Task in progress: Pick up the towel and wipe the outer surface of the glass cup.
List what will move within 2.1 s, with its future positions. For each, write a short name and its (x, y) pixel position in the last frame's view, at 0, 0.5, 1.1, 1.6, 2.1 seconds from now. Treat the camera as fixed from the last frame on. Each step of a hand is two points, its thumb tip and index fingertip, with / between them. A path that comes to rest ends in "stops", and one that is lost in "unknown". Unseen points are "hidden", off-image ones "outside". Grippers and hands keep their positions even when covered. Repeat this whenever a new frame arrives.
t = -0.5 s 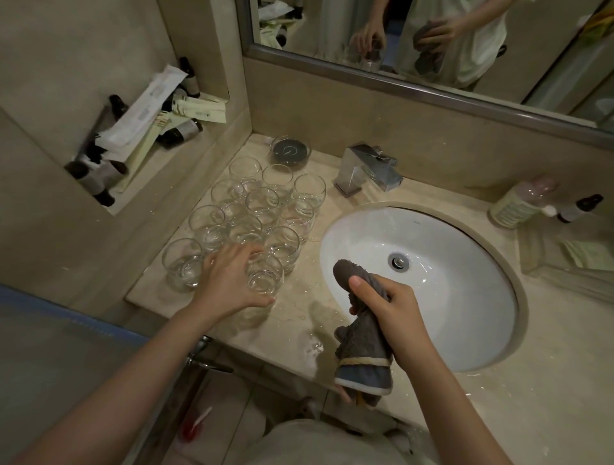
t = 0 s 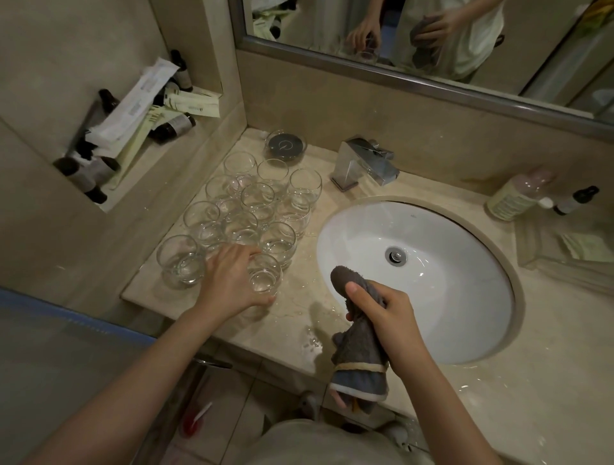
gray towel with beige trim: (362, 341) (366, 346) (426, 354) outside outside
left hand: (276, 299)/(258, 254) (277, 300)/(258, 256) (351, 274)/(340, 257) (524, 269)/(512, 248) (560, 224)/(558, 212)
right hand: (345, 283)/(353, 311) (351, 287)/(356, 312) (420, 299)/(421, 322) (613, 290)/outside (592, 236)/(585, 221)

